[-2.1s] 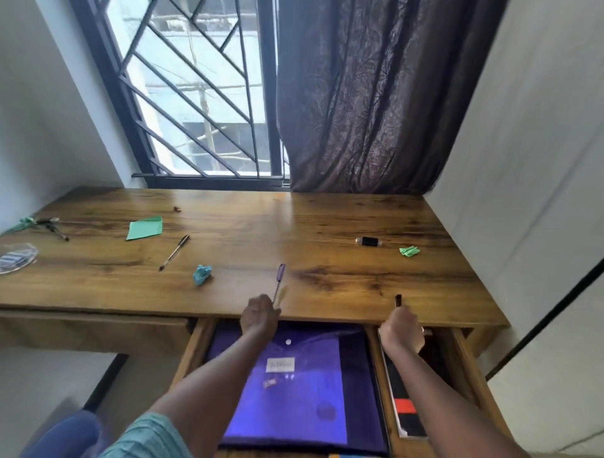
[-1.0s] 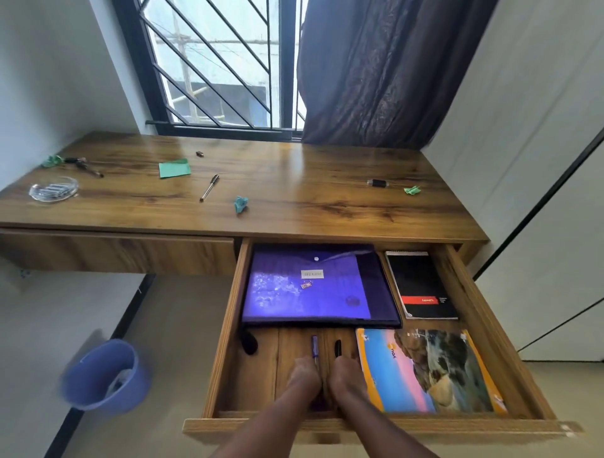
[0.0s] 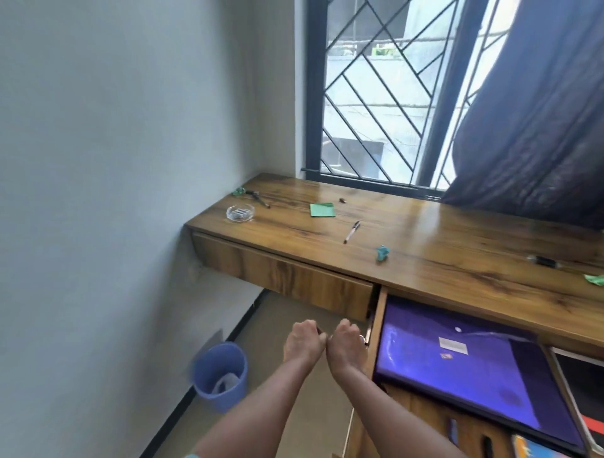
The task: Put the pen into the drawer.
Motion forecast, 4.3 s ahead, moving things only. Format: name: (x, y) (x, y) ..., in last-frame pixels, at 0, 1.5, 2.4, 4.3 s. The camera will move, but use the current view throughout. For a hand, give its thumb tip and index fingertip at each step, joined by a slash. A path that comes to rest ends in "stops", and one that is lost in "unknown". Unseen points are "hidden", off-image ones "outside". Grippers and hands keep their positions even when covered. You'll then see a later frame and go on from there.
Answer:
black-capped pen: (352, 232) (346, 214) (338, 235) (454, 438)
black-capped pen: (261, 200) (264, 201) (285, 214) (436, 433)
left hand: (325, 332)/(322, 335) (262, 196)/(259, 199) (291, 220)/(291, 225) (414, 439)/(418, 452)
right hand: (337, 332)/(339, 329) (349, 222)/(350, 226) (343, 245)/(343, 248) (425, 444)/(432, 452)

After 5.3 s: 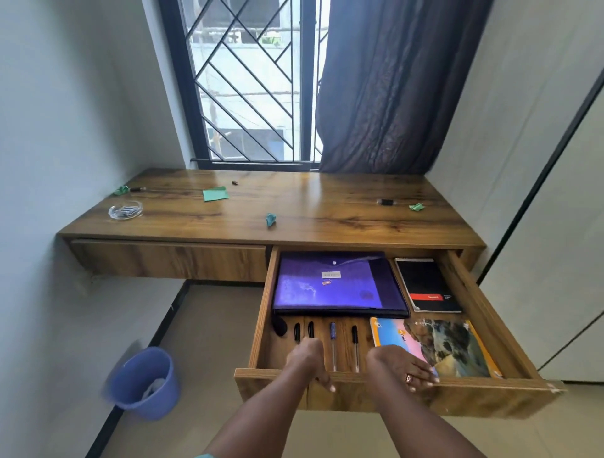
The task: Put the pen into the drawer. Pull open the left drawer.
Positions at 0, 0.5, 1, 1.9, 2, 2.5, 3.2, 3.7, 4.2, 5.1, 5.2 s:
wooden drawer with folder and notebooks: hidden hidden (369, 304) (379, 291) (379, 293) (380, 284) (348, 279) stops
plain wooden drawer: (170, 261) (170, 261) (170, 261) (170, 261) (170, 261) (170, 261) (170, 261) (170, 261) (184, 259) (186, 272) (183, 271)

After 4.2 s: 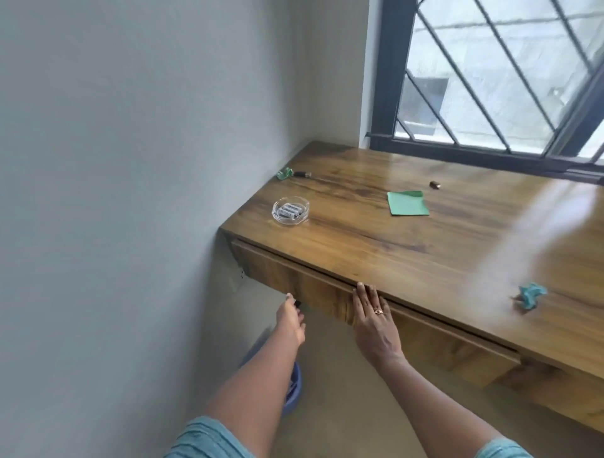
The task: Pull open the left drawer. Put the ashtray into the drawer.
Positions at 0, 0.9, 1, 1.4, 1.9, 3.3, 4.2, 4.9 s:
plain wooden drawer: (359, 310) (354, 320) (350, 319) (339, 342) (331, 352) stops
glass ashtray with batteries: (291, 211) (291, 211) (291, 211) (291, 211) (291, 211) (291, 211) (290, 219) (332, 320)
left hand: (291, 296)/(296, 305) (305, 290)/(271, 290) (298, 299)/(263, 290) (281, 357)/(281, 367) (261, 391)/(256, 402) (256, 233)/(258, 240) (279, 219)/(279, 209) (318, 326)/(331, 311)
right hand: (366, 324)/(359, 303) (344, 327)/(346, 314) (341, 337)/(340, 327) (307, 402)/(305, 388) (303, 457)/(295, 446) (287, 255)/(304, 242) (277, 233)/(310, 203) (306, 337)/(358, 298)

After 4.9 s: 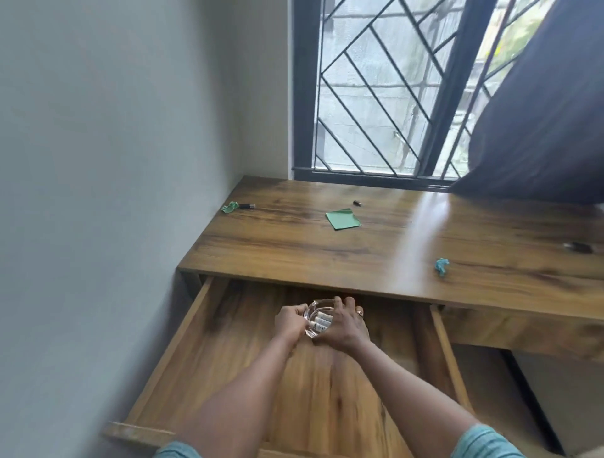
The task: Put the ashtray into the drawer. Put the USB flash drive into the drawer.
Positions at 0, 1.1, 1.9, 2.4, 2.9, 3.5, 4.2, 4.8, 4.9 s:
glass ashtray with batteries: (323, 320) (402, 429) (407, 432) stops
slim black USB flash drive: (246, 206) (246, 206) (246, 206) (246, 206) (258, 209) (273, 212) (387, 290) (541, 299) (540, 292)
left hand: (312, 330)/(319, 314) (382, 416)/(388, 423) (342, 348)/(351, 345) (269, 235)/(271, 231) (246, 213)/(251, 200) (264, 212)/(270, 210) (394, 295)/(384, 288) (549, 303)/(533, 299) (550, 296)/(535, 294)
right hand: (308, 340)/(338, 297) outside/(409, 390) (358, 361)/(371, 338) (290, 261)/(296, 254) (278, 242)/(285, 244) (285, 250)/(288, 251) (429, 308)/(424, 293) (593, 321)/(578, 303) (598, 311)/(582, 295)

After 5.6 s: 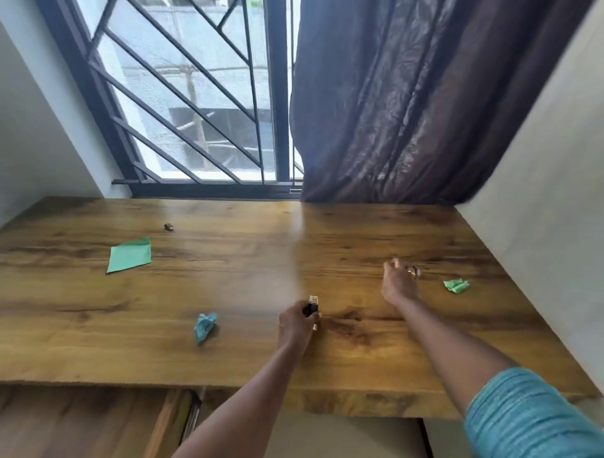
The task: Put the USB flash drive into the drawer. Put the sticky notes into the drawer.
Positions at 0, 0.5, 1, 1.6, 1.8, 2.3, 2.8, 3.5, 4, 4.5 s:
slim black USB flash drive: (312, 309) (306, 299) (139, 386) outside outside outside outside outside outside outside
wide black USB flash drive: (407, 271) (335, 295) (241, 325) outside outside outside outside outside stops
left hand: (319, 316)/(313, 306) (314, 304)/(306, 298) (150, 389)/(148, 371) outside outside outside outside outside outside (130, 370)/(129, 377)
right hand: (394, 279)/(387, 266) (388, 267)/(394, 267) (241, 332)/(251, 325) outside outside outside outside outside outside/(69, 444) (209, 338)/(213, 326)

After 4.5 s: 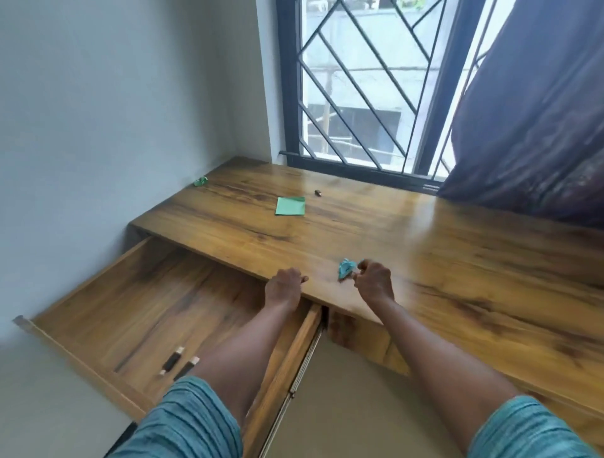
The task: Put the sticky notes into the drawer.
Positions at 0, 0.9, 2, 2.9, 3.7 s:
green sticky notes: (291, 206) (293, 205) (283, 228) (166, 296) (146, 328)
tiny dark USB adapter: (318, 193) (318, 193) hidden (228, 305) (153, 341)
left hand: (303, 275)/(297, 280) (302, 209)/(276, 211) (277, 232)/(271, 232) (150, 301)/(147, 296) (127, 323)/(129, 318)
right hand: (356, 274)/(358, 268) (323, 192)/(322, 193) (328, 228)/(324, 225) (223, 312)/(224, 301) (154, 344)/(159, 333)

